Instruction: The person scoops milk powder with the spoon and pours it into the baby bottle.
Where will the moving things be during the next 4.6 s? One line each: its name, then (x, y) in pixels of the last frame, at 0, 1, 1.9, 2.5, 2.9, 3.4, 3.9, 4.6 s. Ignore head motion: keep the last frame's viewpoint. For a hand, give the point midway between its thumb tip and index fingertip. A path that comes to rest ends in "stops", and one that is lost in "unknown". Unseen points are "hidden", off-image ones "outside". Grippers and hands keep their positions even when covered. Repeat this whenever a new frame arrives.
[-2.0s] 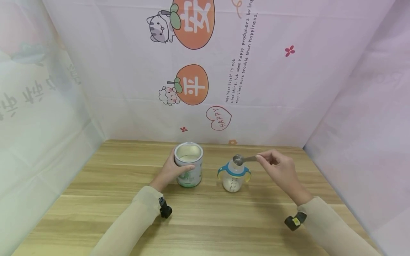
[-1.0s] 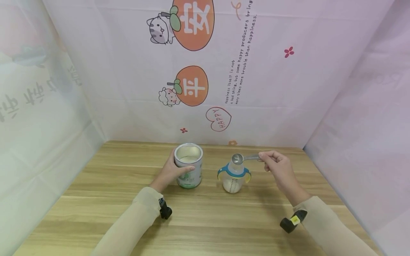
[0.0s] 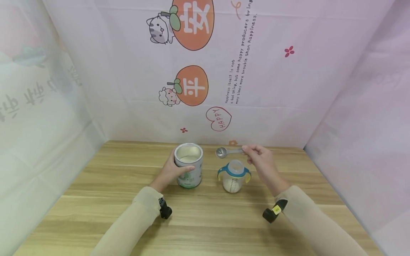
metal measuring spoon: (229, 151) (205, 146) (198, 149) (196, 152) (195, 154) (192, 155) (189, 157) (187, 159)
right hand: (247, 148) (221, 142) (209, 143) (202, 148) (199, 150) (196, 152) (192, 156) (191, 157)

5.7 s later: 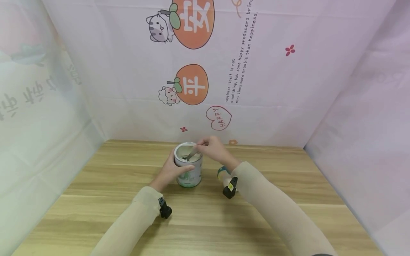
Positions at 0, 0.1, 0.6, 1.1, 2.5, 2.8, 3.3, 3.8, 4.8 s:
metal measuring spoon: (192, 153) (193, 153) (194, 153) (197, 149) (201, 148) (203, 147) (212, 146) (223, 147) (244, 156)
right hand: (200, 149) (201, 149) (206, 147) (211, 144) (215, 143) (218, 142) (227, 141) (237, 142) (260, 150)

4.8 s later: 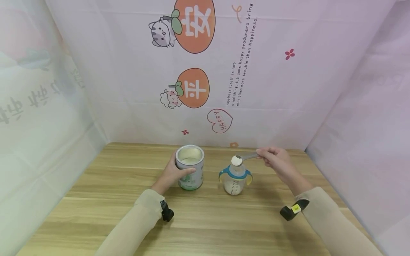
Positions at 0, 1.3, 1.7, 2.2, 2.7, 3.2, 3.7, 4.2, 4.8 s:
metal measuring spoon: (245, 158) (245, 164) (245, 166) (244, 169) (244, 170) (243, 169) (244, 170) (246, 167) (246, 164)
right hand: (260, 152) (259, 160) (258, 164) (254, 171) (253, 175) (252, 178) (253, 177) (257, 171) (261, 164)

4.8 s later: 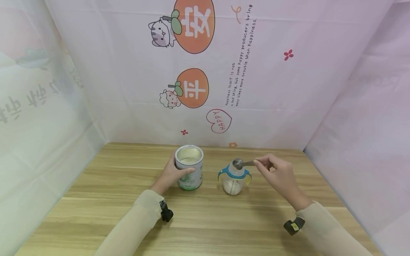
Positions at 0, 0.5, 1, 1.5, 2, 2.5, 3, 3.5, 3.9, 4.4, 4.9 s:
metal measuring spoon: (245, 164) (246, 161) (247, 160) (243, 159) (234, 155) (220, 151) (206, 149) (201, 150) (198, 152) (196, 155) (194, 156)
right hand: (260, 163) (262, 159) (264, 157) (261, 156) (251, 151) (237, 147) (224, 145) (216, 144) (212, 146) (207, 149) (201, 151)

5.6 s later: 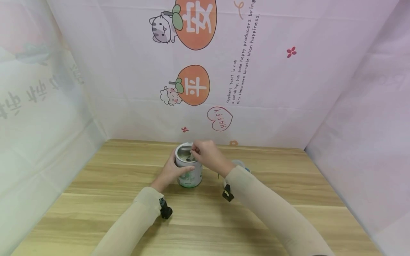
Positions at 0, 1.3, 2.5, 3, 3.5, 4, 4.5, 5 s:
metal measuring spoon: (192, 156) (188, 158) (194, 154) (195, 153) stops
right hand: (196, 152) (191, 157) (202, 149) (207, 146) (210, 146) stops

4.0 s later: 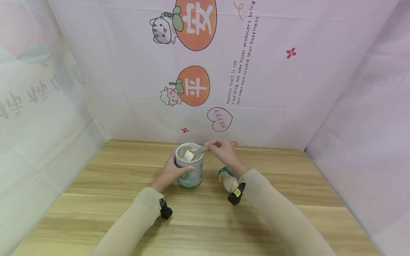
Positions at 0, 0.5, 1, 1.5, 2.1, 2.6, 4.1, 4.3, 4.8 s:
metal measuring spoon: (197, 151) (199, 151) (197, 152) (199, 151) (200, 149) (201, 149) (226, 149) (231, 151) (245, 157)
right hand: (210, 145) (212, 145) (211, 146) (212, 145) (214, 143) (215, 142) (242, 145) (247, 147) (260, 152)

